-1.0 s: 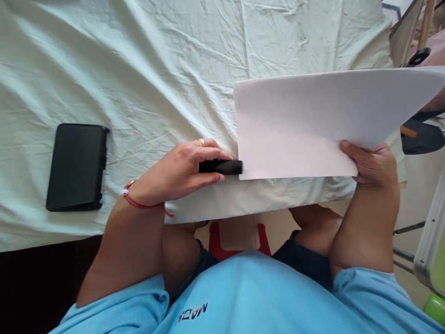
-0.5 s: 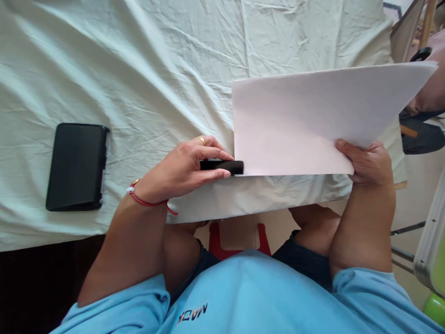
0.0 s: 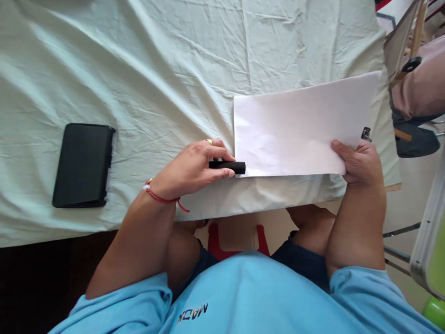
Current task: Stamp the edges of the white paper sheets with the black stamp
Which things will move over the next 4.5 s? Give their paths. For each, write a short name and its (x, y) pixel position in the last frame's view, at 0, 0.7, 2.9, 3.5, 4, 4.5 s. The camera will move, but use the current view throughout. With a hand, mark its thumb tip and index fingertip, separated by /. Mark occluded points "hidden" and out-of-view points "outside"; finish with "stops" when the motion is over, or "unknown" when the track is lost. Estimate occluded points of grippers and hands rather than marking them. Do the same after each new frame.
stack of white paper sheets: (299, 133) (289, 98) (278, 108) (283, 100) (291, 98) (292, 88)
black stapler-like stamp: (221, 166) (225, 176) stops
left hand: (234, 173)/(236, 170) (245, 140)/(235, 144) (211, 119)/(198, 143) (213, 123)/(205, 139) (227, 130)/(213, 142) (221, 124)/(211, 137)
right hand: (327, 141)/(334, 139) (326, 120)/(333, 121) (325, 120)/(327, 123) (330, 117)/(331, 118) (342, 119)/(342, 118) (347, 116)/(343, 118)

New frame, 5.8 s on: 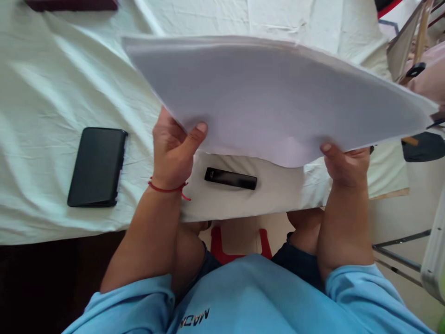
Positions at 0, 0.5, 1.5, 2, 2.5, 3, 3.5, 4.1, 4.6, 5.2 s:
stack of white paper sheets: (271, 107) (290, 120) (285, 105) (284, 108) (277, 114) (276, 107) (274, 110) (299, 117) (306, 119) (307, 127)
black stapler-like stamp: (231, 178) (231, 178) (231, 178) (231, 178) (231, 178) (231, 178) (231, 178) (231, 178) (230, 174) (215, 157)
left hand: (209, 124)/(197, 111) (215, 128)/(201, 116) (244, 151)/(216, 165) (239, 151)/(214, 163) (241, 149)/(224, 159) (234, 144)/(224, 150) (240, 151)/(222, 158) (232, 152)/(227, 157) (227, 176)/(239, 172) (219, 166)/(224, 157)

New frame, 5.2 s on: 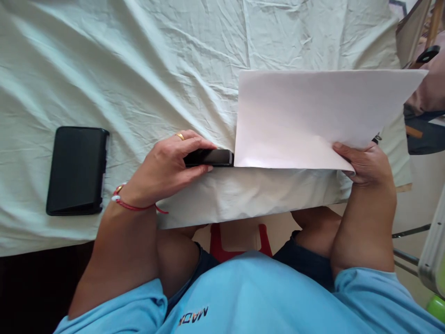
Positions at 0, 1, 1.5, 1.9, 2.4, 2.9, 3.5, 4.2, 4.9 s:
stack of white paper sheets: (307, 121) (299, 126) (304, 127) (301, 122) (303, 121) (295, 106) (283, 94) (283, 99) (279, 100)
black stapler-like stamp: (207, 157) (207, 156) (208, 156) (209, 156) (213, 157) (231, 172) stops
left hand: (213, 166)/(218, 156) (221, 163)/(221, 155) (221, 162)/(221, 154) (223, 161)/(223, 155) (224, 161)/(227, 156) (241, 173)/(244, 168) (226, 134)/(216, 143) (224, 134)/(203, 145) (215, 126)/(198, 138)
right hand: (326, 145)/(339, 145) (319, 148)/(330, 143) (323, 148)/(335, 144) (321, 146)/(332, 141) (321, 142)/(335, 142) (327, 125)/(336, 123) (327, 121)/(331, 121) (327, 120)/(334, 122) (327, 119)/(330, 124)

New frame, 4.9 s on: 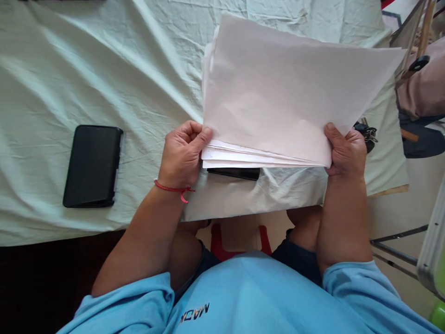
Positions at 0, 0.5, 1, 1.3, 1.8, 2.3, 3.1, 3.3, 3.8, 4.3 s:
stack of white paper sheets: (280, 104) (278, 106) (284, 91) (279, 67) (269, 110) (268, 96) (287, 95) (288, 95) (289, 94) (296, 106)
left hand: (221, 127)/(204, 138) (211, 118)/(202, 137) (210, 113)/(206, 133) (204, 119)/(189, 119) (215, 124)/(206, 115) (222, 134)/(205, 122) (225, 122)/(215, 143) (229, 129)/(218, 144) (232, 140)/(229, 132) (233, 143)/(220, 145)
right hand: (325, 122)/(328, 126) (324, 122)/(327, 127) (330, 118)/(329, 120) (333, 124)/(332, 123) (312, 135)/(328, 119) (304, 142)/(322, 121) (321, 126)/(331, 121) (323, 124)/(331, 122) (324, 125)/(333, 122) (323, 130)/(332, 127)

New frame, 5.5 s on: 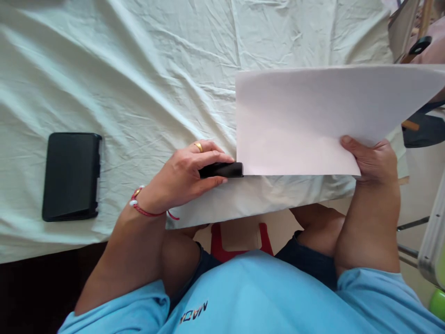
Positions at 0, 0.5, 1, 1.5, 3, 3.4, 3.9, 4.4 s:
stack of white paper sheets: (309, 124) (305, 130) (304, 130) (302, 103) (276, 99) (279, 90) (277, 87) (257, 73)
black stapler-like stamp: (218, 170) (217, 170) (220, 169) (221, 183) stops
left hand: (224, 175)/(236, 166) (227, 176)/(236, 167) (232, 172)/(238, 167) (209, 128)/(209, 141) (206, 132)/(195, 146) (197, 122)/(190, 140) (195, 123)/(186, 132) (183, 125)/(162, 127)
right hand: (337, 139)/(346, 131) (328, 143)/(337, 136) (327, 141)/(336, 135) (331, 125)/(343, 119) (319, 112)/(325, 114) (324, 112)/(330, 114) (326, 112)/(332, 108) (313, 132)/(331, 112)

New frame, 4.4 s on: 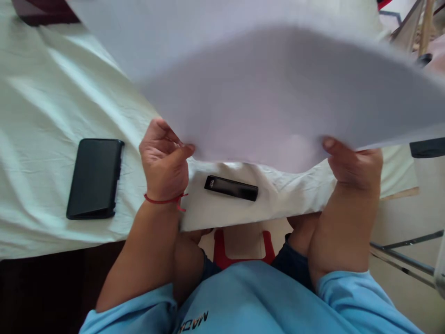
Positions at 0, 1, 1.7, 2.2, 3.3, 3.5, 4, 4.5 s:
stack of white paper sheets: (268, 88) (268, 92) (276, 105) (278, 103) (309, 93) (303, 105) (300, 123) (296, 122)
black stapler-like stamp: (231, 187) (231, 187) (231, 187) (231, 187) (226, 180) (211, 169) (201, 163) (208, 164)
left hand: (198, 134)/(178, 135) (219, 133)/(214, 143) (233, 151)/(216, 168) (230, 150)/(222, 157) (232, 185)/(237, 177) (215, 174)/(220, 164) (209, 169)/(210, 154) (215, 165)/(219, 158)
right hand: (319, 142)/(337, 123) (314, 133)/(328, 124) (320, 128)/(330, 122) (318, 135)/(326, 127) (331, 132)/(344, 126) (328, 135)/(339, 130) (327, 144)/(335, 135) (324, 144)/(331, 135)

